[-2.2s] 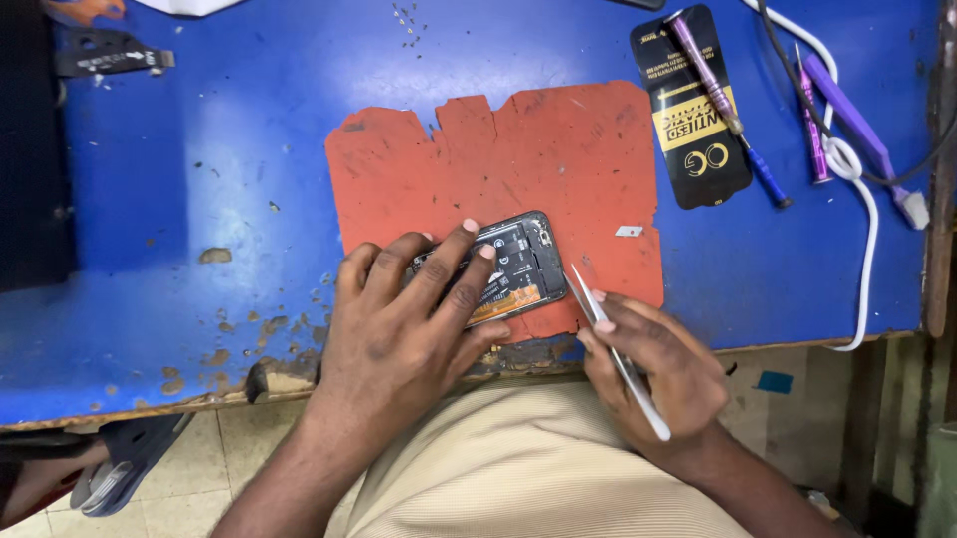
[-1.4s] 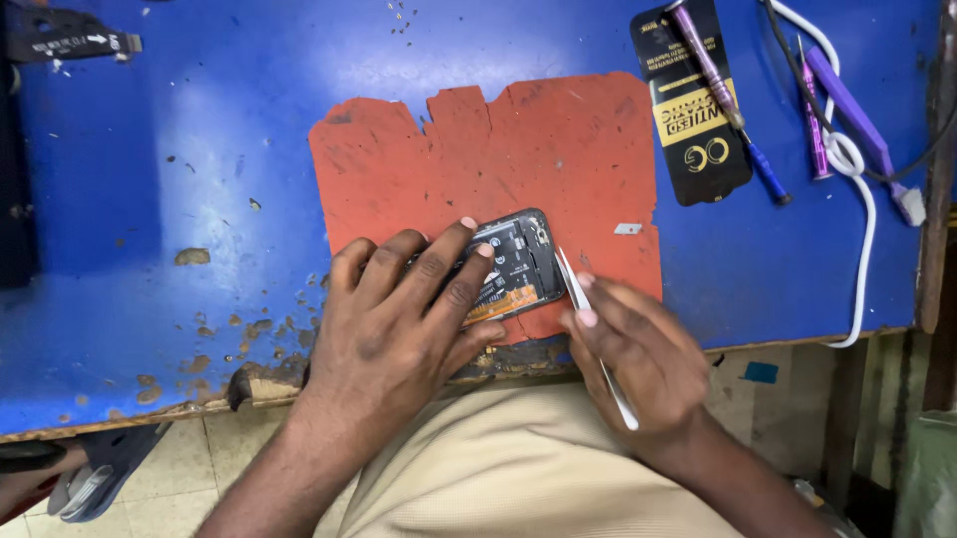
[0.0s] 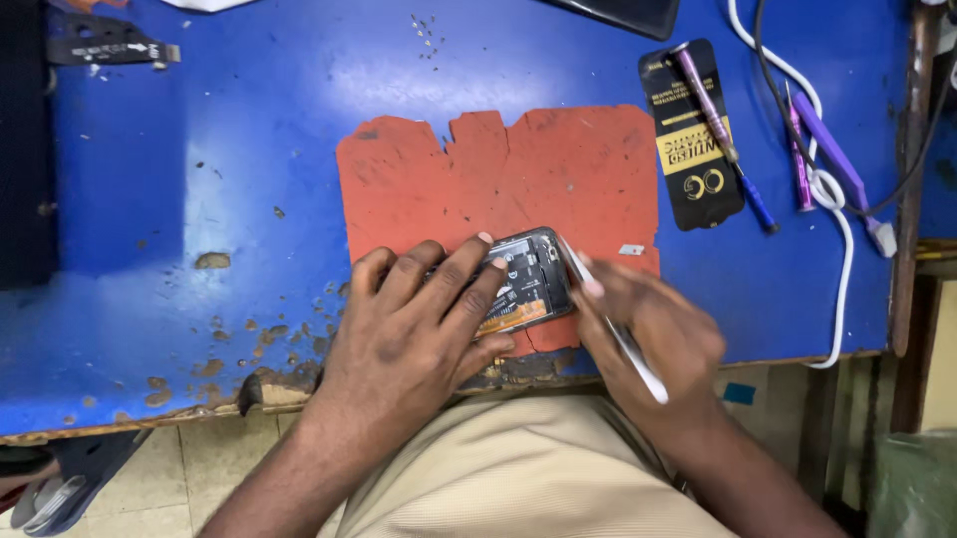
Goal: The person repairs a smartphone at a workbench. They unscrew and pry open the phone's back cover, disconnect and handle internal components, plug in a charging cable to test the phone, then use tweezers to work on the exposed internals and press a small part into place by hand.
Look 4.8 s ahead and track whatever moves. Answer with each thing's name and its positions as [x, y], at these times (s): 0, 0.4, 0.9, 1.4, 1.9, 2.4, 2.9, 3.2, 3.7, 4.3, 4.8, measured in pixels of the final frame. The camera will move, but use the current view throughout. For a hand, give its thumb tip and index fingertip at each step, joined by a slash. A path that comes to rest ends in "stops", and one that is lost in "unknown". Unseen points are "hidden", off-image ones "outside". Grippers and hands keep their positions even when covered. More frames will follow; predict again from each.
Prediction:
opened smartphone with exposed internals: [481, 290] [465, 284] stops
silver metal tweezers: [612, 320] [646, 266] [632, 267] [646, 262] [613, 262] [602, 256] [614, 262] [594, 264] [548, 260] [555, 261] [496, 258]
left hand: [506, 348]/[489, 267] [490, 348]/[490, 264] [465, 342]/[488, 278] [474, 334]/[489, 286] [474, 337]/[487, 288] [479, 337]/[487, 287] [475, 337]/[484, 291] [479, 335]/[487, 291] [479, 339]/[487, 293] [479, 337]/[486, 295] [485, 342]/[488, 305]
right hand: [580, 294]/[598, 285] [603, 263]/[623, 258] [603, 272]/[616, 265] [595, 269]/[614, 259] [577, 270]/[587, 253] [566, 269]/[574, 252] [560, 267]/[572, 250] [544, 270]/[551, 252] [515, 270]/[517, 252] [504, 264]/[510, 246] [467, 269]/[469, 247]

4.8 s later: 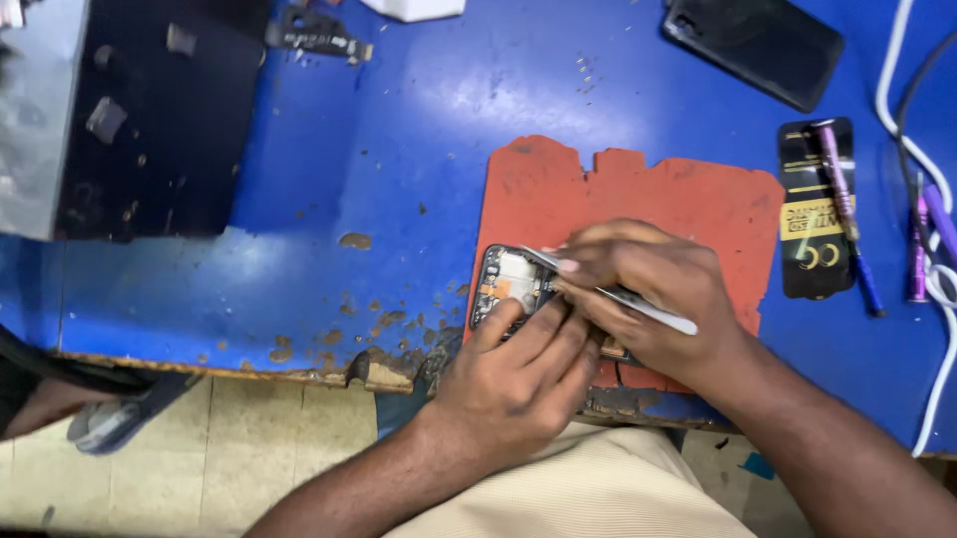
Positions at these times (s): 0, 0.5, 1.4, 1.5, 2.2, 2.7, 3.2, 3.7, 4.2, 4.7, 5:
silver metal tweezers: [610, 290] [621, 290] [627, 263] [603, 266] [591, 281] [595, 260] [616, 259] [611, 263] [613, 261] stops
left hand: [579, 367]/[589, 332] [581, 367]/[587, 327] [572, 371]/[580, 334] [569, 376]/[578, 338] [565, 373]/[561, 355] [568, 380]/[570, 344] stops
right hand: [577, 294]/[586, 275] [574, 290]/[585, 270] [575, 269]/[596, 245] [558, 271]/[583, 246] [539, 288]/[554, 275] [539, 271]/[555, 261] [547, 254]/[574, 252] [544, 261]/[568, 258] [546, 256]/[569, 255] stops

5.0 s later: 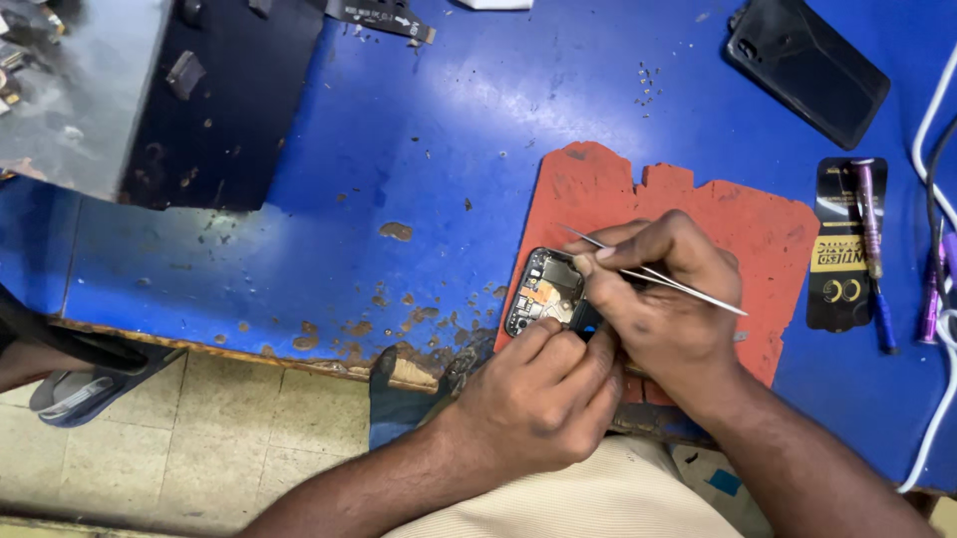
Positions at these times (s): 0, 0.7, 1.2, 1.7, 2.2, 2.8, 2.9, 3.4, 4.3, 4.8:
silver metal tweezers: [658, 273] [670, 292] [651, 294] [633, 289] [685, 301] [709, 321] [690, 315] [697, 324] [771, 358] [771, 364]
left hand: [593, 393]/[597, 361] [592, 391]/[599, 356] [594, 388]/[595, 361] [587, 385]/[606, 350] [596, 369]/[607, 338] [600, 366]/[607, 339] [600, 366]/[610, 337] [592, 365]/[609, 335] [580, 365]/[610, 335] [581, 362]/[610, 333]
right hand: [588, 262]/[612, 262] [599, 273]/[631, 276] [595, 281]/[626, 283] [585, 281]/[601, 272] [622, 288]/[646, 284] [647, 306]/[670, 300] [636, 305]/[658, 298] [639, 309]/[662, 303] [709, 336]/[745, 339] [712, 338]/[741, 344]

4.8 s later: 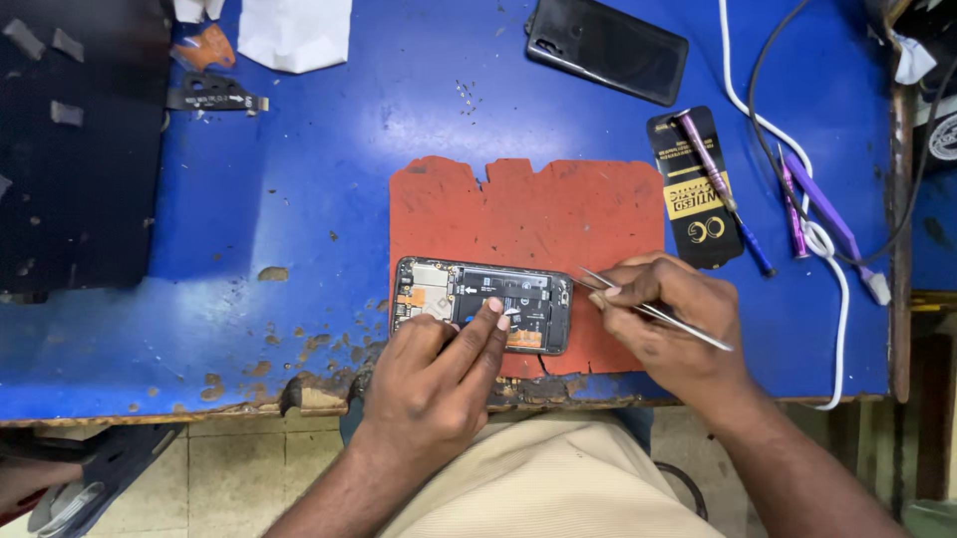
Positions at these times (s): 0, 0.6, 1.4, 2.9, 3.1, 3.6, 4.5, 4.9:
opened smartphone with exposed internals: [481, 305] [481, 307] [481, 305] [481, 305] [484, 305] [489, 322] [494, 323] [498, 321]
silver metal tweezers: [655, 311] [628, 307] [645, 348] [644, 374] [692, 327] [638, 370] [610, 374] [600, 356]
left hand: [483, 352]/[498, 319] [480, 356]/[498, 319] [474, 363]/[498, 318] [482, 350]/[491, 297] [499, 348]/[483, 281] [514, 367]/[483, 302] stops
right hand: [602, 301]/[624, 300] [584, 303]/[602, 299] [600, 326]/[620, 326] [594, 344]/[614, 343] [639, 318]/[658, 304] [606, 339]/[624, 342] [583, 348]/[599, 338] [576, 335]/[589, 320]

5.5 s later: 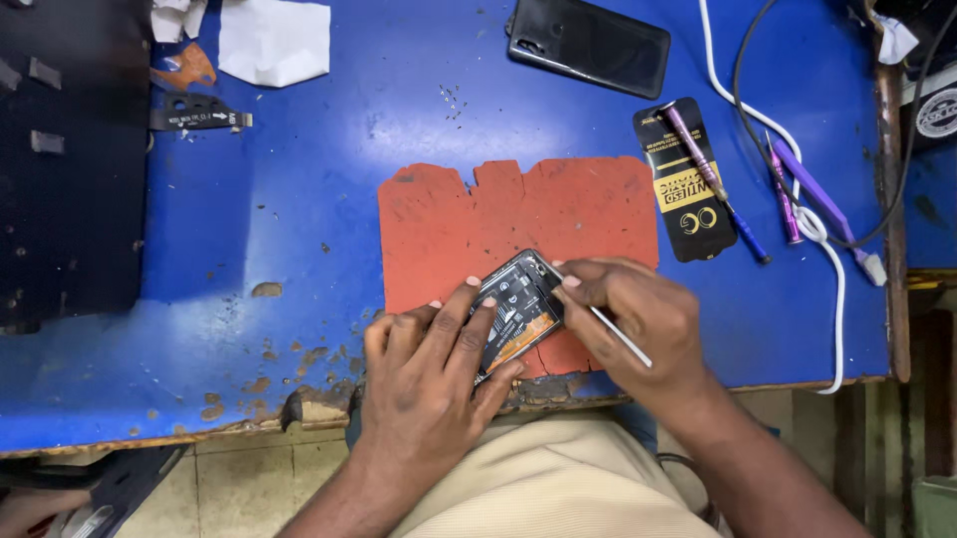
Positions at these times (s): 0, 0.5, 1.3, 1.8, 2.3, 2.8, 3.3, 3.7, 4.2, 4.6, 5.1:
opened smartphone with exposed internals: [489, 321] [490, 320] [493, 322] [481, 320] stops
silver metal tweezers: [597, 311] [601, 305] [668, 338] [672, 344] [668, 346] [675, 345] [679, 333] [649, 352] [650, 354] [627, 367] [591, 373]
left hand: [514, 368]/[483, 304] [516, 366]/[483, 305] [516, 371]/[486, 306] [508, 370]/[510, 292] [550, 341]/[522, 240] [529, 380]/[552, 340] [411, 383]/[389, 281] [411, 384]/[394, 283] stops
right hand: [568, 292]/[583, 292] [564, 290]/[580, 288] [630, 326]/[643, 314] [635, 334]/[652, 320] [631, 335]/[642, 318] [636, 336]/[650, 320] [633, 341]/[662, 321] [608, 357]/[632, 342] [610, 360]/[635, 351] [589, 371]/[608, 363] [564, 380]/[578, 365]

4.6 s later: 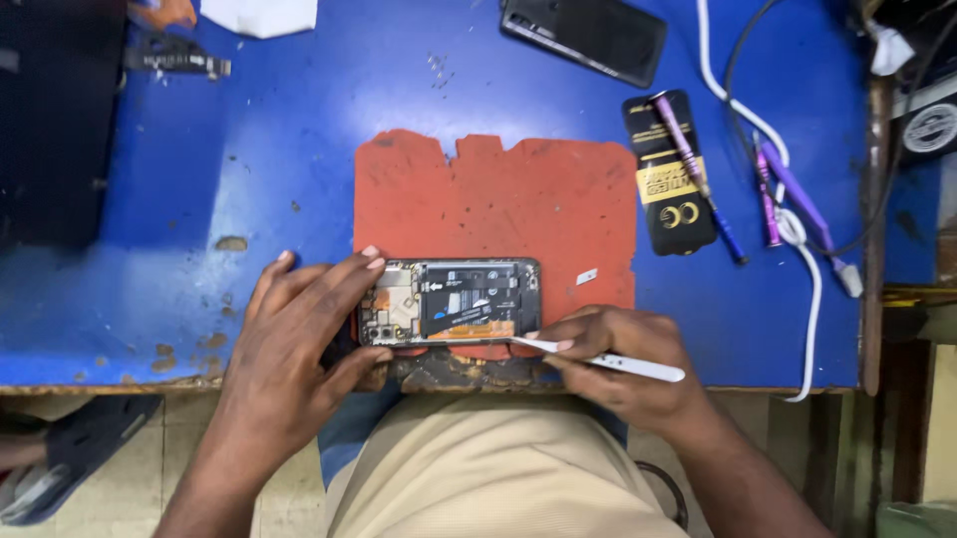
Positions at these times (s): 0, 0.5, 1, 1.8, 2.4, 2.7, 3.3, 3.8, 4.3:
silver metal tweezers: [598, 359] [561, 361] [546, 364] [544, 358] [502, 367] [510, 365] [463, 370] [457, 376] [461, 361]
left hand: [381, 355]/[374, 257] [382, 356]/[370, 253] [390, 357]/[372, 252] [390, 355]/[372, 252] [392, 355]/[375, 251] [387, 364]/[376, 260] [387, 361]/[371, 247] [384, 360]/[368, 246] [387, 359]/[350, 234]
right hand: [560, 360]/[579, 352] [534, 367]/[548, 351] [519, 372]/[533, 359] [505, 366]/[519, 353] [470, 377]/[483, 363] [469, 371]/[485, 358] [432, 374]/[450, 364] [412, 357]/[437, 362] [418, 348]/[438, 346]

